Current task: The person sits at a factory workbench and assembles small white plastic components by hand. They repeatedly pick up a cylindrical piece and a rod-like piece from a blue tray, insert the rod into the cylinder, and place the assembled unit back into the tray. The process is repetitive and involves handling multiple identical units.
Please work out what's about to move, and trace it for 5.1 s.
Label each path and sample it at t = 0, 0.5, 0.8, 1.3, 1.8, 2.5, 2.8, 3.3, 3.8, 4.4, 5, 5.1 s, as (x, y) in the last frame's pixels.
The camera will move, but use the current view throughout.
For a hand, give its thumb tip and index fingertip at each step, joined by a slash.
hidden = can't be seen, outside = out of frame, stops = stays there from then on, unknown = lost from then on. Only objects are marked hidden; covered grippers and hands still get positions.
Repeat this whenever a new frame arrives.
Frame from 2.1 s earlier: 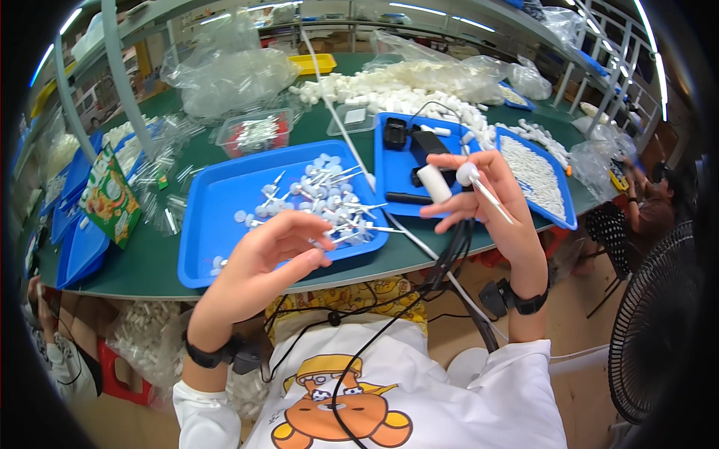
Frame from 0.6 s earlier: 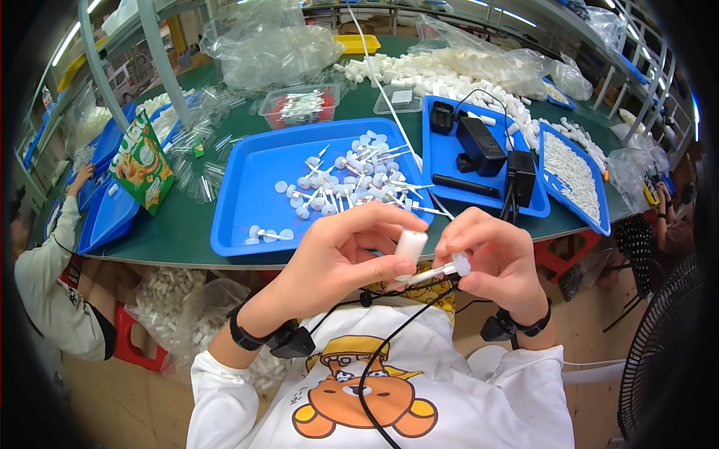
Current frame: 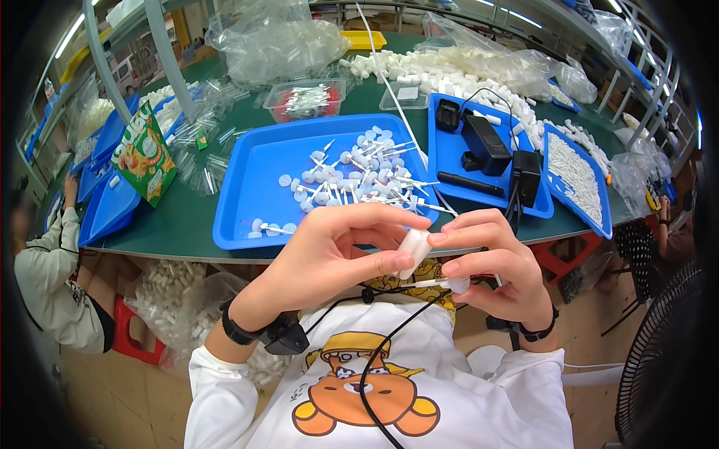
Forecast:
white slotted plastic cylinder: (412, 251) (423, 271) (420, 276) (416, 285) (410, 279) (426, 277) (429, 278) (446, 274) (446, 275) (445, 256) (502, 201) (499, 204)
white rod with round base and red wires: (438, 283) (433, 285) (430, 284) (423, 284) (417, 279) (433, 276) (436, 276) (455, 270) (455, 270) (452, 253) (506, 199) (503, 203)
left hand: (406, 266)/(419, 226) (418, 282)/(435, 253) (414, 282)/(432, 259) (409, 294)/(425, 265) (418, 295)/(416, 266) (414, 288)/(421, 270) (419, 291)/(420, 272) (431, 285)/(433, 274) (430, 288)/(433, 275) (431, 274)/(424, 266) (287, 183)/(285, 158) (273, 184)/(271, 159)
right hand: (447, 302)/(442, 270) (444, 298)/(437, 268) (443, 294)/(435, 262) (441, 294)/(432, 264) (437, 290)/(430, 258) (428, 295)/(427, 259) (431, 298)/(432, 265) (445, 291)/(447, 257) (448, 297)/(447, 257) (417, 292)/(426, 245) (503, 204)/(494, 191) (498, 210)/(490, 195)

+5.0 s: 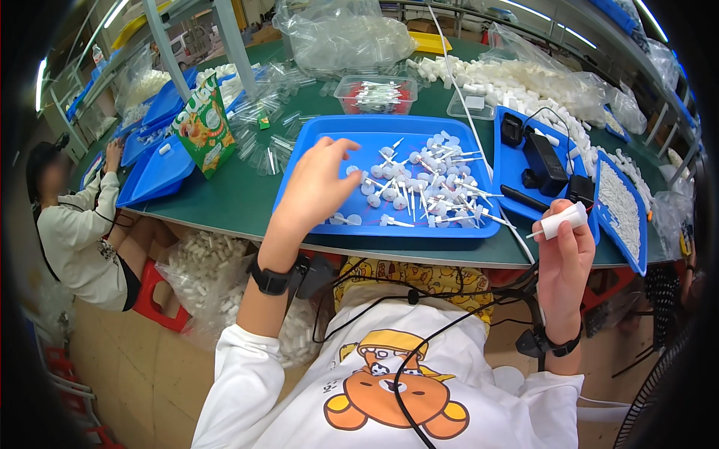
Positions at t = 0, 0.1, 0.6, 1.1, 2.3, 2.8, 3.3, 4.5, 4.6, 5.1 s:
white slotted plastic cylinder: (562, 221) (559, 224) (542, 240) (539, 264) (534, 268) (526, 269) (527, 269) (527, 306) (518, 305) (515, 292)
white rod with round base and red wires: (565, 220) (563, 223) (546, 239) (544, 264) (540, 268) (532, 269) (533, 268) (535, 306) (527, 305) (523, 290)
translucent round plastic cap: (353, 171) (353, 171) (389, 190) (444, 221) (325, 201) stops
left hand: (356, 174)/(356, 149) (339, 172)/(340, 148) (340, 173)/(338, 163) (444, 241)/(451, 210) (278, 160)/(261, 157) (285, 172)/(272, 166) (280, 172)/(271, 165) (486, 332)/(493, 295) (483, 329)/(490, 293) (485, 315)/(472, 288)
right hand: (563, 224)/(555, 211) (558, 229)/(552, 214) (528, 252)/(535, 226) (520, 284)/(533, 249) (518, 282)/(528, 259) (509, 283)/(520, 259) (510, 283)/(520, 258) (504, 327)/(523, 295) (494, 325)/(512, 294) (489, 310)/(503, 277)

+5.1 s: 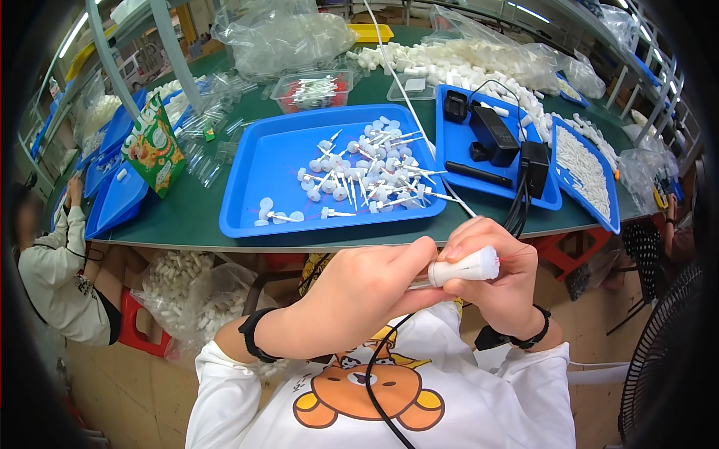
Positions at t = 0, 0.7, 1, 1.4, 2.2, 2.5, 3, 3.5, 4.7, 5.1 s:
white slotted plastic cylinder: (463, 268) (456, 252) (461, 255) (467, 270) (454, 264) (453, 268) (445, 262) (432, 263) (418, 262) (416, 272)
white rod with round base and red wires: (472, 266) (462, 245) (466, 249) (473, 262) (461, 255) (460, 258) (451, 255) (440, 254) (426, 255) (423, 262)
clear plastic tube: (421, 280) (429, 285) (430, 287) (436, 299) (440, 284) (438, 293) (434, 280) (421, 282) (408, 275) (408, 284)
left hand: (437, 296)/(417, 270) (448, 308)/(443, 276) (452, 311)/(449, 292) (458, 324)/(444, 308) (441, 272)/(455, 273) (441, 254)/(469, 281) (441, 260)/(453, 282) (432, 252)/(448, 273) (427, 240)/(453, 247) (429, 249)/(452, 242)
right hand: (438, 290)/(446, 254) (440, 273)/(441, 247) (444, 278)/(450, 247) (454, 298)/(446, 266) (464, 277)/(449, 231) (464, 272)/(458, 232) (447, 273)/(453, 242) (443, 271)/(442, 239) (450, 263)/(435, 236) (439, 260)/(419, 223)

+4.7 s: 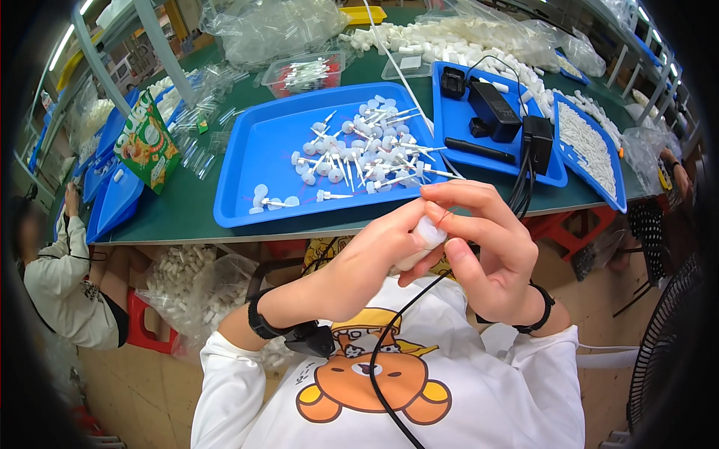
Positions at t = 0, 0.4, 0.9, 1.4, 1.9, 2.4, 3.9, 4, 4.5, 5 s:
white slotted plastic cylinder: (418, 244) (416, 254) (412, 262) (422, 245) (424, 255) (427, 261) (410, 249) (411, 249) (408, 246) (430, 234)
white rod with round base and red wires: (426, 236) (423, 243) (419, 253) (424, 228) (430, 241) (435, 250) (422, 236) (424, 235) (417, 231) (434, 218)
clear plastic tube: (408, 258) (407, 267) (406, 271) (419, 263) (419, 268) (421, 271) (406, 254) (406, 254) (405, 250) (428, 248)
left hand: (426, 219)/(455, 227) (428, 229)/(454, 221) (418, 232)/(451, 221) (435, 214)/(441, 215) (426, 209)/(470, 228) (442, 229)/(474, 239) (424, 226)/(450, 231) (425, 225)/(449, 231) (423, 221)/(449, 230) (422, 195)/(455, 211)
right hand: (452, 244)/(435, 215) (440, 241)/(417, 202) (428, 231)/(391, 263) (451, 196)/(407, 241) (440, 236)/(392, 222) (441, 247)/(390, 243) (433, 228)/(387, 281) (433, 229)/(387, 276) (432, 217)/(387, 243) (477, 219)/(407, 192)

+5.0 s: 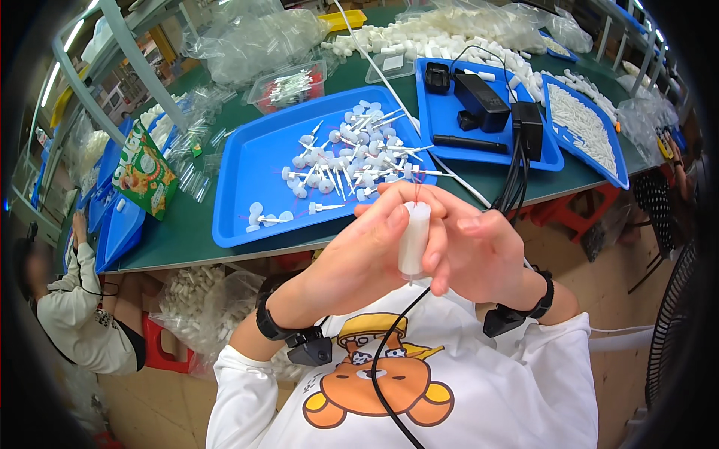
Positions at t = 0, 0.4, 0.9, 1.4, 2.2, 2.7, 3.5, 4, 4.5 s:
white slotted plastic cylinder: (413, 239) (414, 251) (438, 265) (449, 257) (439, 238) (439, 248) (446, 270) (436, 277) (433, 237)
white rod with round base and red wires: (416, 222) (420, 235) (446, 240) (453, 242) (441, 227) (440, 235) (460, 260) (448, 268) (436, 222)
clear plastic tube: (412, 253) (411, 261) (433, 279) hidden hidden hidden (441, 276) (431, 281) (432, 247)
left hand: (400, 200)/(438, 212) (404, 212)/(451, 255) (446, 237)/(451, 281) (455, 243)/(456, 280) (443, 226)/(453, 264) (446, 241)/(442, 277) (443, 274)/(460, 263) (432, 274)/(458, 259) (443, 269)/(458, 225)
right hand: (463, 218)/(392, 197) (430, 243)/(384, 213) (455, 241)/(410, 221) (462, 245)/(428, 229) (456, 213)/(395, 223) (465, 223)/(387, 226) (466, 236)/(393, 230) (450, 239)/(377, 247) (478, 207)/(416, 186)

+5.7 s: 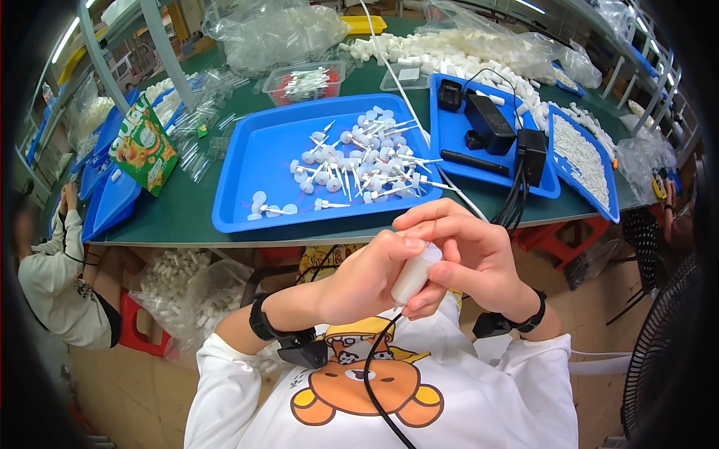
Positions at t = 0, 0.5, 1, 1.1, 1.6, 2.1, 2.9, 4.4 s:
white slotted plastic cylinder: (415, 275) (181, 260) hidden hidden hidden hidden hidden hidden
white rod with round base and red wires: (426, 259) (179, 248) hidden hidden hidden hidden hidden hidden
clear plastic tube: (409, 285) (183, 268) hidden hidden hidden hidden hidden hidden
left hand: (421, 230)/(447, 272) (170, 240)/(193, 246) (174, 271)/(176, 276) (177, 261)/(183, 263) (287, 180)/(293, 180) (343, 154)/(342, 151) (299, 139)/(301, 144) (294, 152)/(291, 159)
right hand: (429, 273)/(410, 241) (460, 244)/(434, 201) (448, 246)/(419, 221) (446, 249)/(416, 227) (482, 186)/(470, 171) (561, 112)/(558, 114) (560, 161)/(560, 154) (381, 112)/(386, 112)

